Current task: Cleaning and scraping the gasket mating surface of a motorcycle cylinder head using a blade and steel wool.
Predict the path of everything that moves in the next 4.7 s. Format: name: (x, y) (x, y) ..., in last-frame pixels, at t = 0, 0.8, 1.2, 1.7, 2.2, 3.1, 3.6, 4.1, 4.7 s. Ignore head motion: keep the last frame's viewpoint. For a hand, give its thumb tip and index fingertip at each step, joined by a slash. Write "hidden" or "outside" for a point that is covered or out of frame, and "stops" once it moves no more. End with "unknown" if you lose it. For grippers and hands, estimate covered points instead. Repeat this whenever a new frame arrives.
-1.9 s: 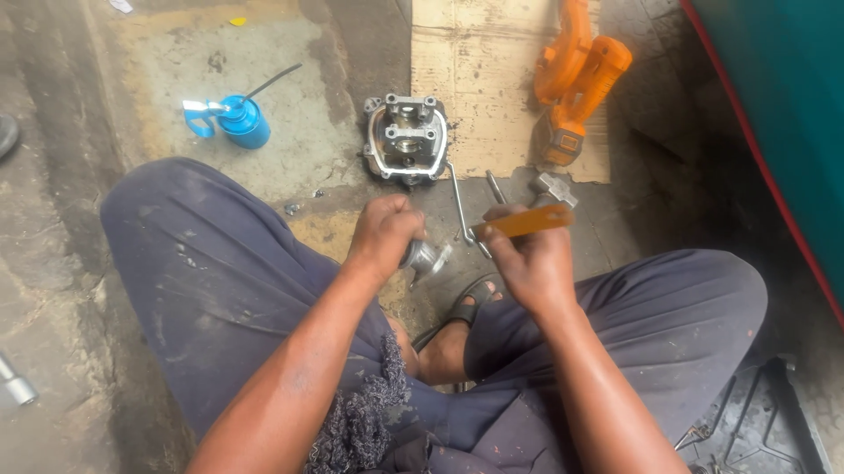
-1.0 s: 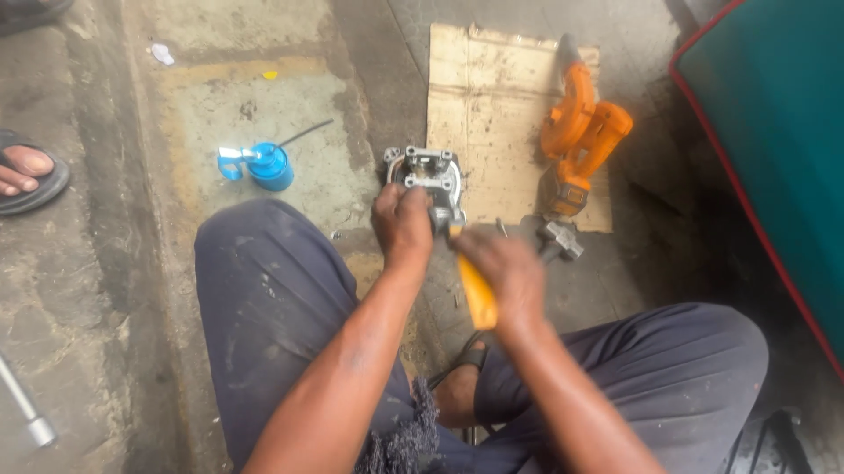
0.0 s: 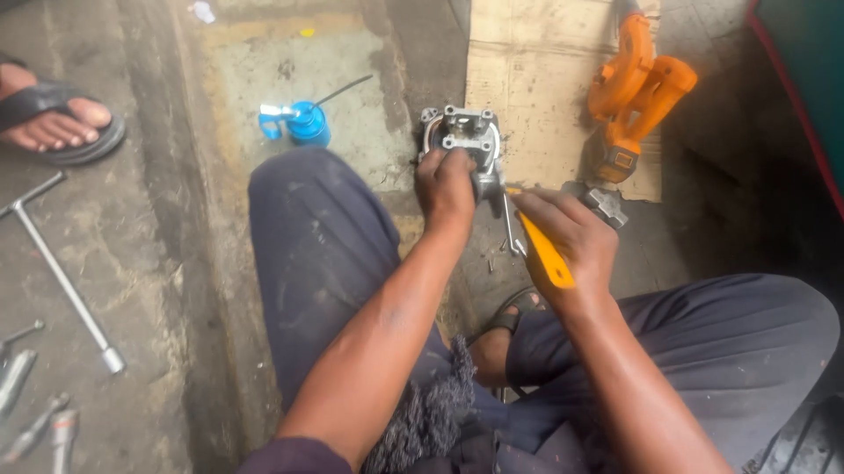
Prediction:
orange hacksaw blade piece: (541, 244) (517, 298) (565, 235) (553, 225) (554, 257) (549, 246) (538, 265) (534, 285) (550, 263)
small metal intake manifold: (483, 187) (478, 194) (490, 189) (492, 189) (497, 199) (499, 197) (494, 196) (501, 189) (499, 196)
left hand: (459, 153)/(466, 162) (460, 163)/(459, 171) (465, 160)/(472, 178) (489, 173)/(470, 175) (484, 174)/(473, 179) (487, 178)/(478, 184) (484, 180)/(477, 182) (484, 176)/(477, 182) (486, 173)/(476, 176)
right hand: (521, 238)/(516, 206) (520, 275)/(508, 246) (529, 222)/(530, 210) (526, 212)/(527, 203) (524, 236)/(527, 226) (532, 229)/(527, 215) (532, 247)/(518, 230) (527, 272)/(508, 254) (529, 259)/(520, 228)

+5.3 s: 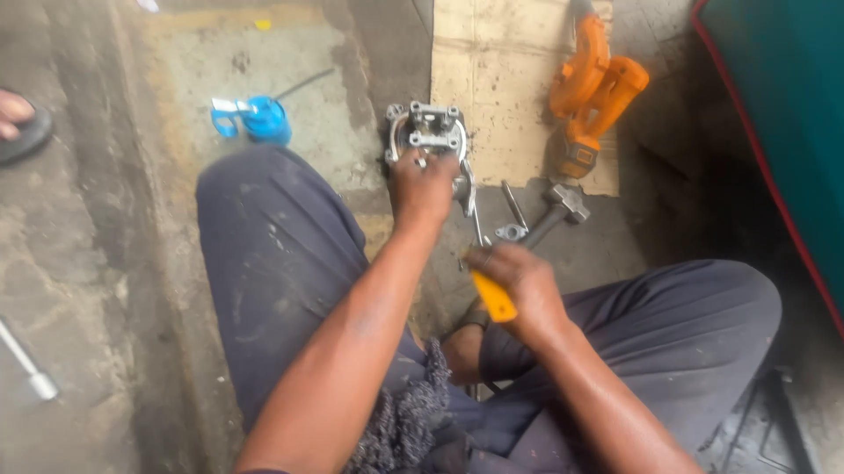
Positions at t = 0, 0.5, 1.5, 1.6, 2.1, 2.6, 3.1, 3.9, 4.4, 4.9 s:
orange hacksaw blade piece: (492, 290) (515, 272) (545, 228) (540, 224) (540, 224) (539, 227) (538, 218) (544, 261) (548, 254) (562, 238)
small metal intake manifold: (459, 186) (463, 199) (472, 213) (471, 211) (469, 197) (479, 190) (471, 189) (489, 239) (488, 231) (495, 229)
left hand: (448, 166)/(441, 169) (457, 175)/(446, 179) (462, 184)/(467, 196) (462, 186)/(466, 193) (468, 195)/(468, 178) (475, 189)/(468, 168) (471, 193)/(461, 183) (510, 246)/(476, 224) (490, 220)/(473, 209) (496, 218)/(480, 203)
right hand: (488, 285)/(470, 253) (494, 264)/(486, 235) (506, 216)/(507, 207) (502, 215)/(504, 206) (507, 212)/(510, 202) (506, 210)/(508, 201) (501, 209)/(502, 201) (506, 252)/(503, 243) (519, 243)/(519, 234) (535, 225)/(537, 217)

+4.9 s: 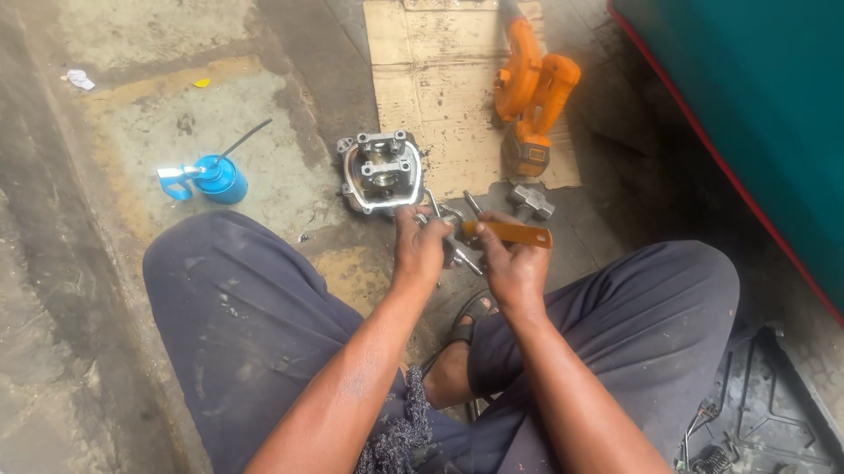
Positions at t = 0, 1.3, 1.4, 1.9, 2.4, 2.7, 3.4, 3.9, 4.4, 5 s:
orange hacksaw blade piece: (508, 233) (513, 206) (508, 209) (526, 218) (514, 223) (526, 224) stops
left hand: (444, 224)/(428, 211) (454, 239)/(441, 208) (455, 238)/(442, 207) (466, 236)/(446, 208) (463, 242)/(448, 216) (466, 242)/(450, 216) (462, 240)/(451, 216) (463, 245)/(454, 223) (460, 241)/(456, 216) (462, 247)/(458, 228)
right hand: (479, 226)/(481, 216) (485, 211)/(485, 202) (483, 212)/(485, 205) (496, 206)/(499, 193) (487, 207)/(489, 199) (499, 211)/(497, 200) (499, 219)/(501, 209) (499, 217)/(497, 209) (503, 216)/(502, 206) (497, 217)/(498, 208)

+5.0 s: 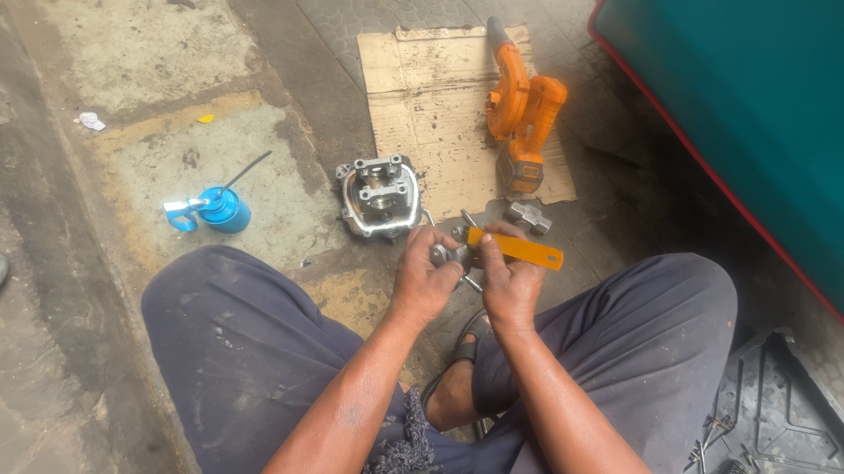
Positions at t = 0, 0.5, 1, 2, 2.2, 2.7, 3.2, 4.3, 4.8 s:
orange hacksaw blade piece: (514, 248) (524, 253) (522, 251) (510, 234) (508, 221) (500, 218) (495, 213) (489, 225) (494, 222)
small metal intake manifold: (450, 254) (453, 253) (454, 256) (453, 250) (444, 246) (442, 246) (440, 248) (432, 246) (428, 248)
left hand: (454, 268)/(450, 249) (456, 264)/(452, 245) (457, 268)/(454, 248) (457, 257)/(448, 234) (452, 259)/(442, 231) (448, 267)/(441, 230) (447, 268)/(443, 235) (442, 270)/(438, 241) (446, 267)/(434, 239)
right hand: (486, 237)/(488, 228) (498, 239)/(498, 229) (494, 240)/(494, 231) (483, 238)/(480, 229) (482, 227)/(478, 220) (469, 235)/(469, 234) (471, 231)/(467, 236) (467, 239)/(465, 243) (470, 237)/(465, 246)

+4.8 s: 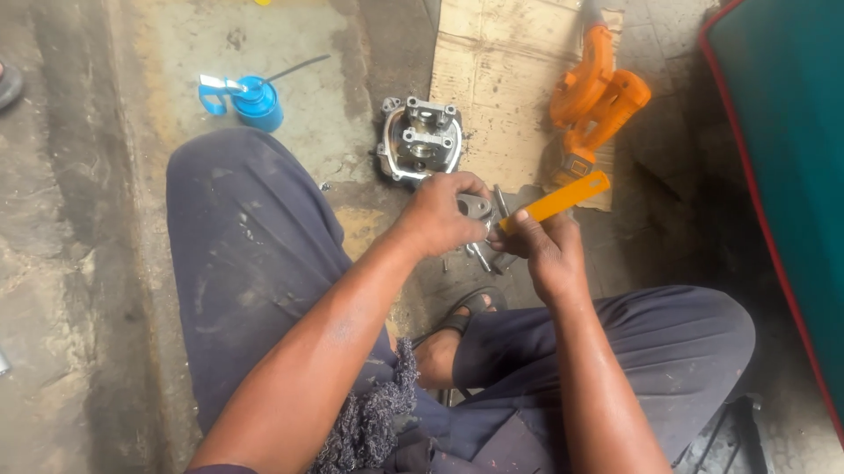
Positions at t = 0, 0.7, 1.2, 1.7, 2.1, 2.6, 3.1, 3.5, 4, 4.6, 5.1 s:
orange hacksaw blade piece: (554, 203) (538, 206) (544, 208) (544, 208) (540, 214) (525, 215) (529, 215) (525, 212) (517, 212) (556, 226) (510, 222)
small metal intake manifold: (477, 209) (480, 212) (478, 211) (479, 204) (470, 199) (469, 199) (464, 196) (461, 196) (459, 199) (473, 211) (469, 202)
left hand: (490, 234)/(485, 201) (488, 239)/(488, 208) (481, 236)/(484, 207) (483, 222)/(480, 196) (486, 214)/(470, 194) (485, 212)/(467, 190) (481, 207)/(464, 192) (479, 201)/(456, 181) (478, 197)/(457, 180) (458, 187)/(455, 174) (461, 187)/(451, 174)
right hand: (524, 211)/(513, 219) (511, 215)/(503, 222) (513, 217)/(502, 225) (512, 215)/(506, 212) (504, 215)/(501, 213) (493, 221)/(493, 219) (498, 218)/(499, 218) (498, 217)/(501, 214) (493, 216)/(499, 219) (523, 212)/(524, 199) (490, 205)/(495, 198)

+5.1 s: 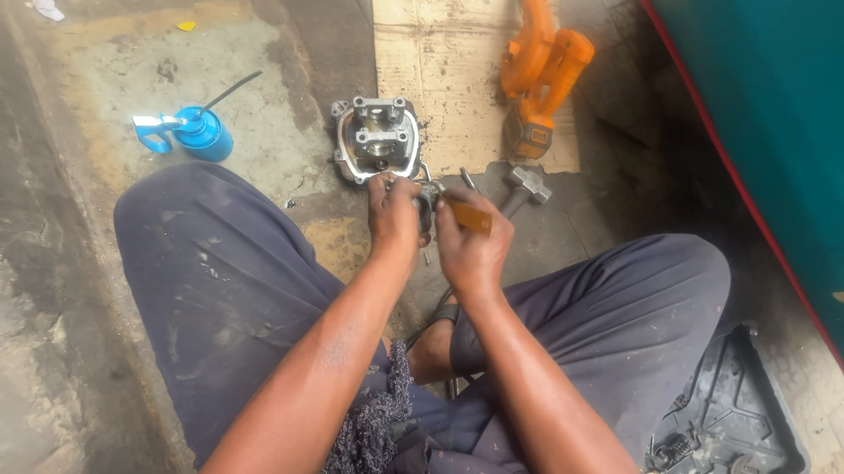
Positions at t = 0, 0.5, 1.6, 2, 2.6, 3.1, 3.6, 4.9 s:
orange hacksaw blade piece: (466, 215) (482, 193) (489, 186) (476, 207) (475, 211) (477, 209) (478, 210) (488, 200)
left hand: (412, 187)/(402, 176) (414, 187)/(400, 175) (420, 192)/(408, 172) (415, 190)/(403, 170) (422, 181)/(403, 169) (431, 182)/(417, 184) (407, 177)/(411, 183) (428, 184)/(420, 182)
right hand: (442, 201)/(446, 193) (455, 191)/(457, 182) (455, 186)/(456, 175) (454, 196)/(455, 184) (454, 201)/(457, 184) (455, 204)/(457, 194) (459, 206)/(458, 191) (463, 200)/(465, 189)

